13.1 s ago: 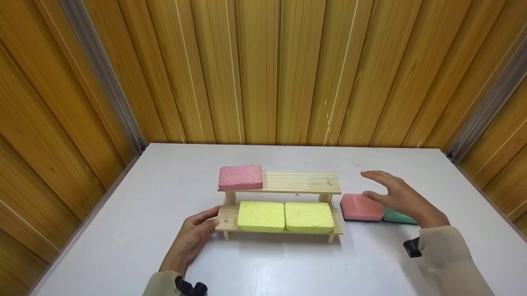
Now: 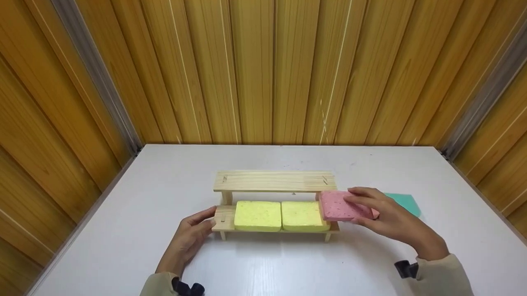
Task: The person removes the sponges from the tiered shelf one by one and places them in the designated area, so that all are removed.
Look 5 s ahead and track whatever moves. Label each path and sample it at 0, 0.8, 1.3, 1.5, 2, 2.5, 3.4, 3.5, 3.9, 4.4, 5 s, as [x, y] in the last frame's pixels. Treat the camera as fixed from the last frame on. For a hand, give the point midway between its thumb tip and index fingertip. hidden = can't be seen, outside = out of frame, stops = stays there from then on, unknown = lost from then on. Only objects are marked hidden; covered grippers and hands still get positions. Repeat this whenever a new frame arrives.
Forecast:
pink porous sponge: [346, 206] [353, 212] [355, 216] [359, 217] [361, 218] [363, 220] [364, 224] [364, 225] stops
right hand: [354, 212] [361, 219] [364, 222] [366, 223] [369, 225] [372, 226] [374, 229] [374, 230] stops

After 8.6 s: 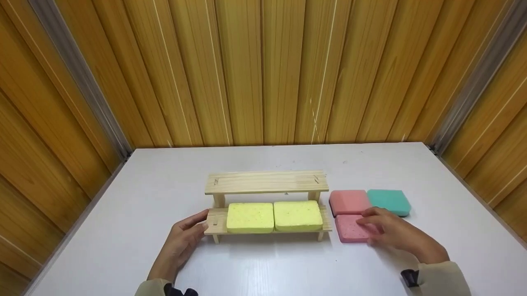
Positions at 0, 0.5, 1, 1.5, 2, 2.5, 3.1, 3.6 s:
right hand: [365, 236] [365, 233] [364, 223] [360, 216] [345, 213] [333, 211] [316, 215] [306, 217]

